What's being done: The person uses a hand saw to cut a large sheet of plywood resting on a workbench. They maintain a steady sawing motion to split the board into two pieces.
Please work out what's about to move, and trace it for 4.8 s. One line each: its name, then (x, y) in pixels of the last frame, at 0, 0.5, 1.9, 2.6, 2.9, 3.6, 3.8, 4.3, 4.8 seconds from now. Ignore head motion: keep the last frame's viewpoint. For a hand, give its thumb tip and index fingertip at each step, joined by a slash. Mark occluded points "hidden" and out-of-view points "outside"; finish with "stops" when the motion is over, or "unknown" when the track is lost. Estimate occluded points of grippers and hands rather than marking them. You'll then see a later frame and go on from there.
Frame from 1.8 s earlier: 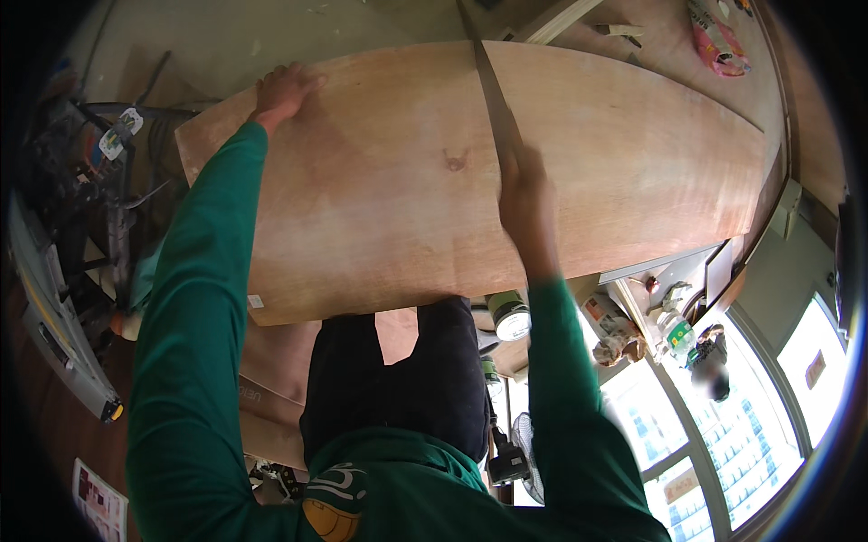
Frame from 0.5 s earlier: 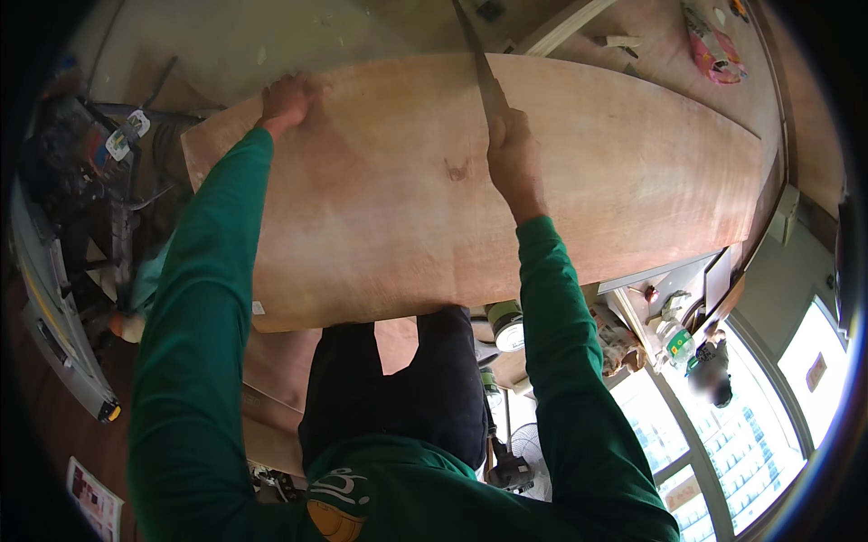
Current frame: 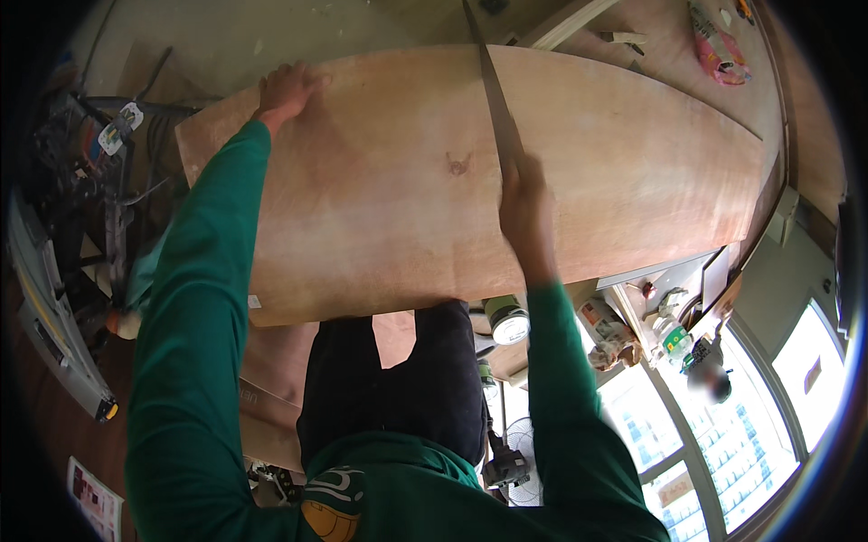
hand saw with wooden handle: (499, 111) (514, 174) (498, 88) (503, 138) (508, 151) (504, 99) (507, 155) (500, 108) (495, 89)
right hand: (513, 171)/(520, 163) (529, 250)/(536, 234) (506, 134)/(513, 128) (517, 200)/(523, 191) (523, 214)/(529, 200) (512, 153)/(518, 149) (519, 221)/(528, 210) (512, 167)/(519, 160) (504, 136)/(512, 127)

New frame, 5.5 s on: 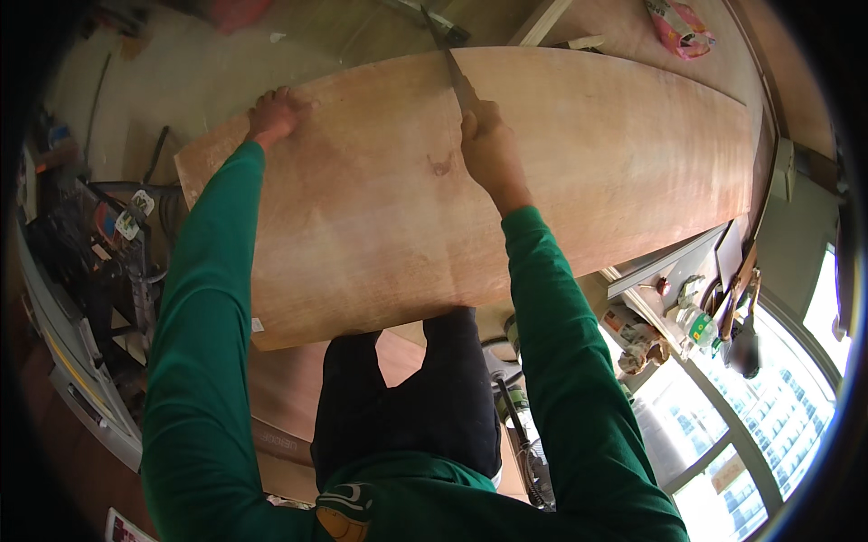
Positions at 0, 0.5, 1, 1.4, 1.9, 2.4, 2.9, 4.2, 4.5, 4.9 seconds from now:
hand saw with wooden handle: (457, 76) (464, 79) (501, 194) (479, 139) (471, 91) (471, 91) (487, 148) (473, 98) (509, 201) (476, 116)
left hand: (314, 108)/(283, 89) (324, 106)/(302, 77) (318, 114)/(290, 83) (316, 111)/(289, 81) (324, 109)/(298, 79) (322, 111)/(296, 80) (318, 114)/(291, 83) (325, 111)/(300, 80) (316, 115)/(290, 87) (324, 111)/(297, 79)
right hand: (467, 114)/(478, 113) (471, 113)/(481, 112) (522, 283)/(535, 259) (503, 209)/(512, 193) (485, 136)/(494, 130) (485, 142)/(494, 133) (517, 219)/(526, 203) (485, 142)/(493, 133) (541, 290)/(547, 269) (493, 160)/(502, 150)

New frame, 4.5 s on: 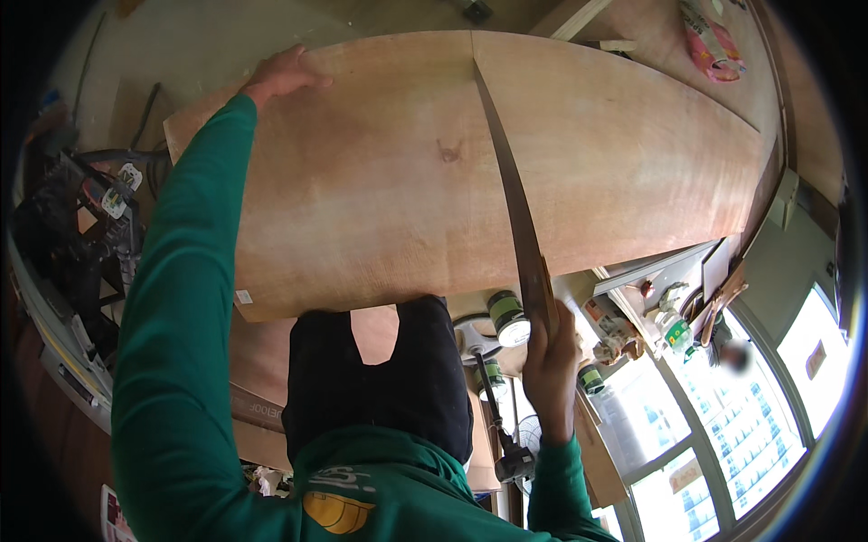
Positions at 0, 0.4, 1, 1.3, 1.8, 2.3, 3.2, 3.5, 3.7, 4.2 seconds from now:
hand saw with wooden handle: (518, 210) (496, 113) (499, 117) (512, 188) (514, 221) (511, 209) (497, 102) (518, 232) (503, 138) (511, 195)
right hand: (537, 303)/(545, 283) (507, 163)/(517, 152) (507, 171)/(516, 162) (529, 267)/(539, 248) (526, 310)/(541, 288) (527, 291)/(536, 272) (502, 147)/(512, 139) (533, 322)/(545, 302) (512, 197)/(522, 185) (528, 271)/(536, 252)

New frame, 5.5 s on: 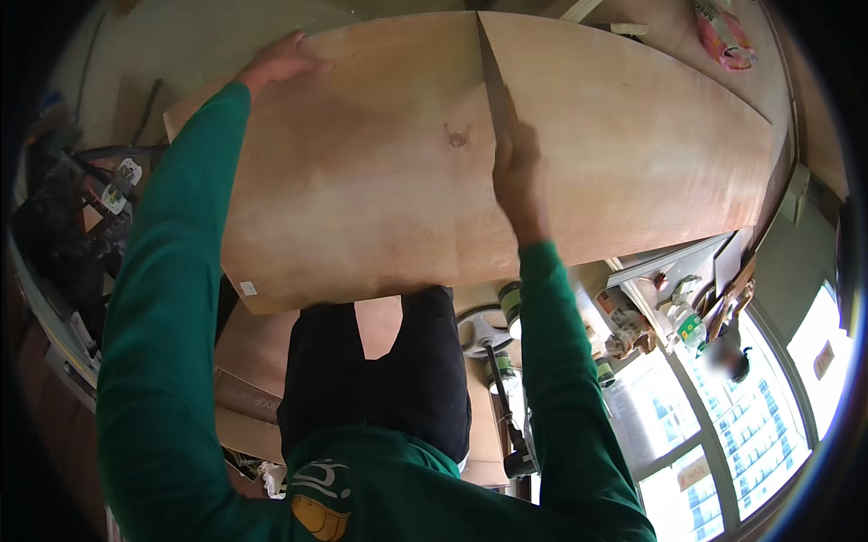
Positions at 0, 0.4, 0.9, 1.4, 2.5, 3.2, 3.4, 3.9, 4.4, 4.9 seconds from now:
hand saw with wooden handle: (498, 98) (522, 194) (527, 223) (511, 161) (505, 65) (506, 112) (526, 184) (527, 186) (512, 140) (501, 80)
left hand: (325, 69)/(298, 36) (322, 70)/(292, 36) (320, 74)/(291, 41) (318, 66)/(287, 32) (331, 11)/outside (327, 16)/(295, 3) (327, 19)/(295, 4) (323, 17)/(294, 5) (326, 14)/(291, 2) (334, 19)/(301, 0)
right hand: (500, 140)/(510, 129) (538, 278)/(547, 255) (547, 322)/(558, 298) (532, 233)/(540, 217) (515, 106)/(522, 96) (523, 169)/(531, 153) (548, 290)/(553, 263) (550, 281)/(555, 257) (528, 208)/(538, 188) (517, 122)/(524, 113)

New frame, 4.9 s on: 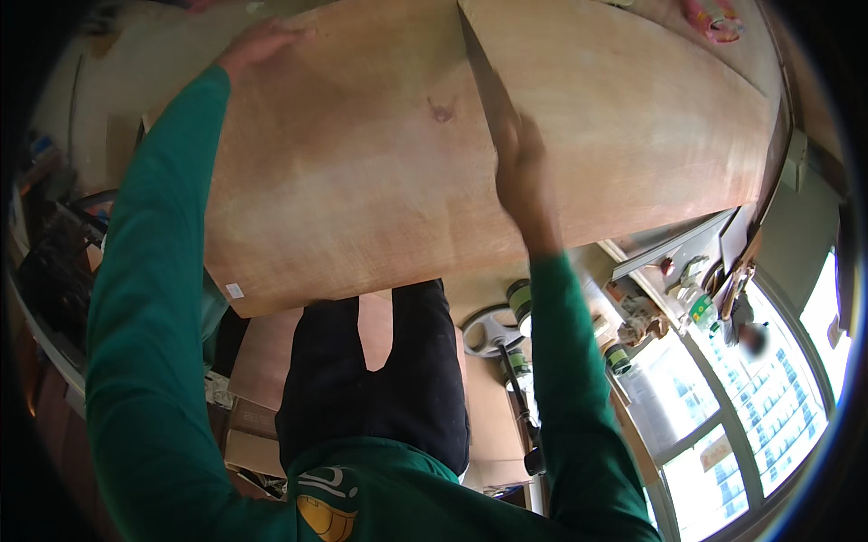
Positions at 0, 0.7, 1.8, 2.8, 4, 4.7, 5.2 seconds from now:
hand saw with wooden handle: (491, 89) (517, 176) (505, 150) (490, 71) (498, 103) (511, 182) (503, 133)
right hand: (510, 134)/(518, 122) (539, 250)/(545, 231) (532, 223)/(541, 200) (505, 116)/(511, 107) (511, 154)/(519, 138) (536, 262)/(543, 239) (522, 186)/(527, 170)

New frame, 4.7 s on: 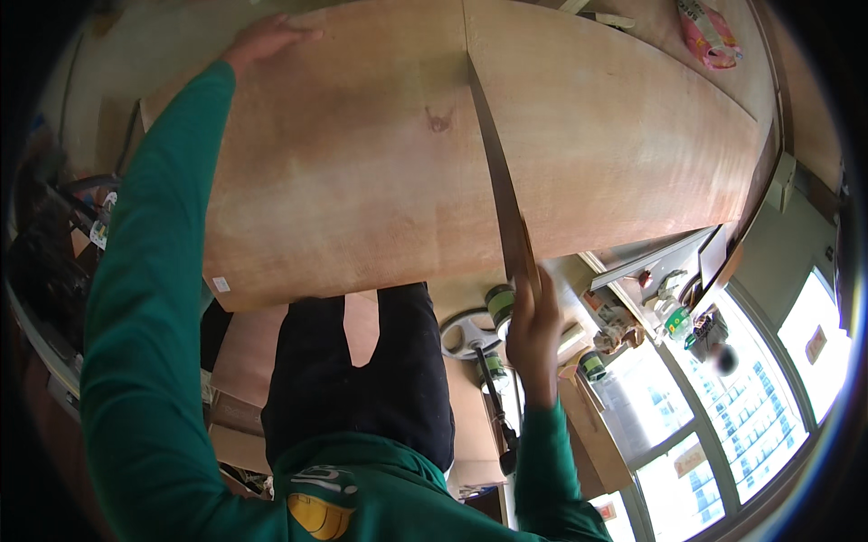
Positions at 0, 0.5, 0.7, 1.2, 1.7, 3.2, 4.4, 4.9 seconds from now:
hand saw with wooden handle: (505, 196) (502, 149) (519, 234) (513, 225) (500, 171) (501, 139) (494, 109) (495, 138)
right hand: (523, 275)/(531, 253) (515, 202)/(521, 186) (539, 330)/(537, 309) (531, 304)/(534, 284) (522, 238)/(527, 219) (504, 191)/(513, 178) (504, 148)/(509, 139) (505, 193)/(513, 179)

